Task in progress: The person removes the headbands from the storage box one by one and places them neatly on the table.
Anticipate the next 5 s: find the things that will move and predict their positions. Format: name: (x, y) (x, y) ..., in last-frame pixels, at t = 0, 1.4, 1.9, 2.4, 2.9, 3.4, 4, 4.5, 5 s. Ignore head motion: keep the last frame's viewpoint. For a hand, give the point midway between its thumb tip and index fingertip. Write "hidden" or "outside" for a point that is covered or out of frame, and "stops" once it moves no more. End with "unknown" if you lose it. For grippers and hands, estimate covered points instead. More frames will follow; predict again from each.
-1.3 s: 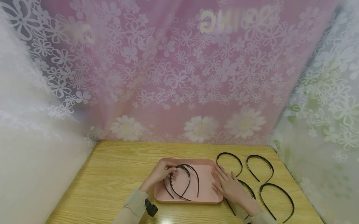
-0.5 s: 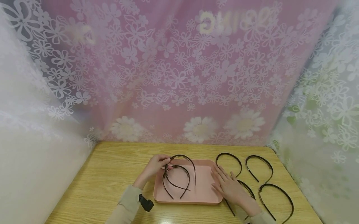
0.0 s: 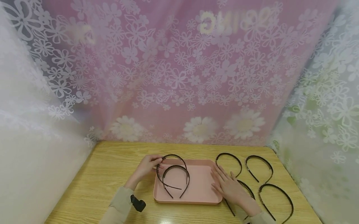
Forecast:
black toothed headband: (172, 170) (134, 167) (127, 171) (118, 174) (114, 173) (111, 173) (108, 173) stops
left hand: (166, 158) (129, 158) (123, 162) (117, 161) (117, 160) (115, 160) (114, 160) (118, 155) (127, 150)

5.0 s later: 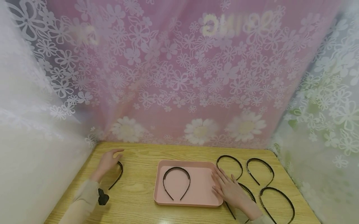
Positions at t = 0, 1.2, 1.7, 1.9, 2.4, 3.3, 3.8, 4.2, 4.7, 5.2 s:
left hand: (128, 151) (153, 148) (166, 153) (171, 157) (176, 164) (178, 169) (178, 169) (179, 167) (179, 168) (178, 165)

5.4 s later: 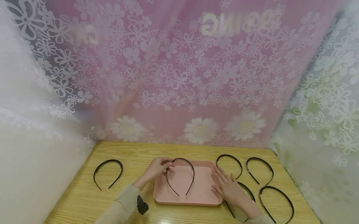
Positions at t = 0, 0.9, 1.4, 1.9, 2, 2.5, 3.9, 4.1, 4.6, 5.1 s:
black toothed headband: (180, 175) (168, 167) (157, 163) (147, 162) (145, 162) (142, 167) (141, 173) stops
left hand: (177, 161) (164, 154) (153, 151) (142, 150) (141, 151) (138, 156) (140, 161) stops

